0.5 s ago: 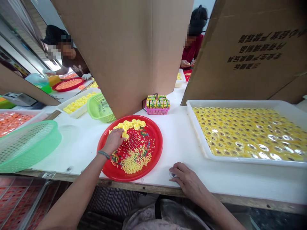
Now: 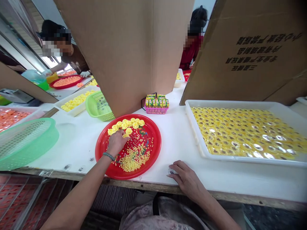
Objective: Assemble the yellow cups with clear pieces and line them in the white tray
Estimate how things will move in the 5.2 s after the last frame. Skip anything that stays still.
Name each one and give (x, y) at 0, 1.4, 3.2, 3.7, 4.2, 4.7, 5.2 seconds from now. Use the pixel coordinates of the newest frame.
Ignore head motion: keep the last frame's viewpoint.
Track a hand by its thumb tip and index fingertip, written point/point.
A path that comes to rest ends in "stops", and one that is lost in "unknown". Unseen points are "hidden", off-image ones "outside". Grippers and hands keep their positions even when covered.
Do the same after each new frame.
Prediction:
yellow plastic cup: (126, 135) (138, 150) (151, 162) (152, 158) (154, 167) (154, 167) (166, 174)
clear plastic piece: (172, 172) (172, 172) (172, 172) (172, 172) (172, 172) (173, 171) (180, 179)
left hand: (128, 136)/(125, 136) (140, 151)/(140, 146) (156, 166)/(150, 158) (152, 152)/(150, 152) (156, 170)/(152, 161) (158, 171)/(154, 163) (171, 183)/(169, 173)
right hand: (173, 173)/(169, 169) (154, 160)/(143, 153) unknown

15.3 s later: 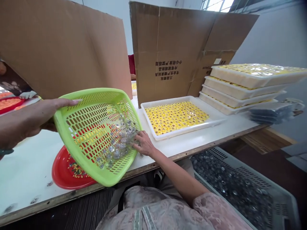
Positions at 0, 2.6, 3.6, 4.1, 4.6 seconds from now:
yellow plastic cup: (92, 142) (92, 142) (92, 142) (81, 150) (90, 152)
lime green plastic basket: (99, 135) hidden (19, 130) (23, 130) (23, 130)
handful of clear plastic pieces: (129, 138) (134, 155) stops
right hand: (131, 145)/(134, 141) (121, 146)/(120, 142) (90, 139)/(89, 137) (83, 150)/(79, 147) (96, 155)/(93, 152)

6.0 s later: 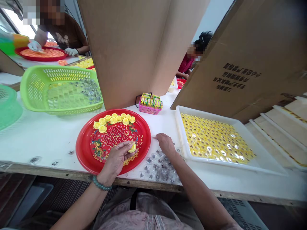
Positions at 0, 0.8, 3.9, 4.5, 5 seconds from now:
yellow plastic cup: (132, 148) (143, 153) (260, 147) hidden hidden
clear plastic piece: (155, 137) (150, 152) hidden hidden hidden
left hand: (132, 144)/(132, 142) (142, 151)/(141, 147) (169, 181)/(173, 167) (129, 140)/(127, 136) (116, 137)/(116, 136)
right hand: (155, 136)/(156, 140) (150, 153)/(150, 149) (254, 144)/(254, 143) (145, 125)/(142, 126) (133, 125)/(133, 123)

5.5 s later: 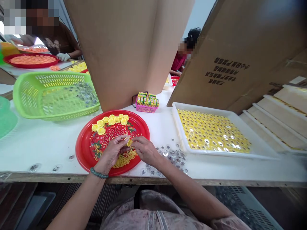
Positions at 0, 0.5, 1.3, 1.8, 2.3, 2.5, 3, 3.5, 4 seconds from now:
yellow plastic cup: (130, 142) (137, 145) (137, 149) (140, 147) (140, 148) (140, 149) (144, 149) (148, 152) (152, 153)
clear plastic piece: hidden hidden hidden (155, 154) (156, 151) (153, 151) (147, 149) (150, 151) (154, 152)
left hand: (129, 139)/(129, 136) (136, 144)/(137, 141) (135, 147)/(137, 143) (138, 146)/(138, 143) (140, 148)/(139, 142) (140, 149)/(140, 142) (143, 149)/(144, 144) (151, 156)/(148, 148) (155, 160)/(153, 150)
right hand: (137, 147)/(129, 147) (142, 145)/(136, 145) (157, 155)/(154, 155) (155, 154)/(154, 155) (156, 152)/(155, 148) (153, 152)/(154, 148) (145, 149)/(147, 148) (150, 149)/(150, 151) (158, 152)/(155, 154)

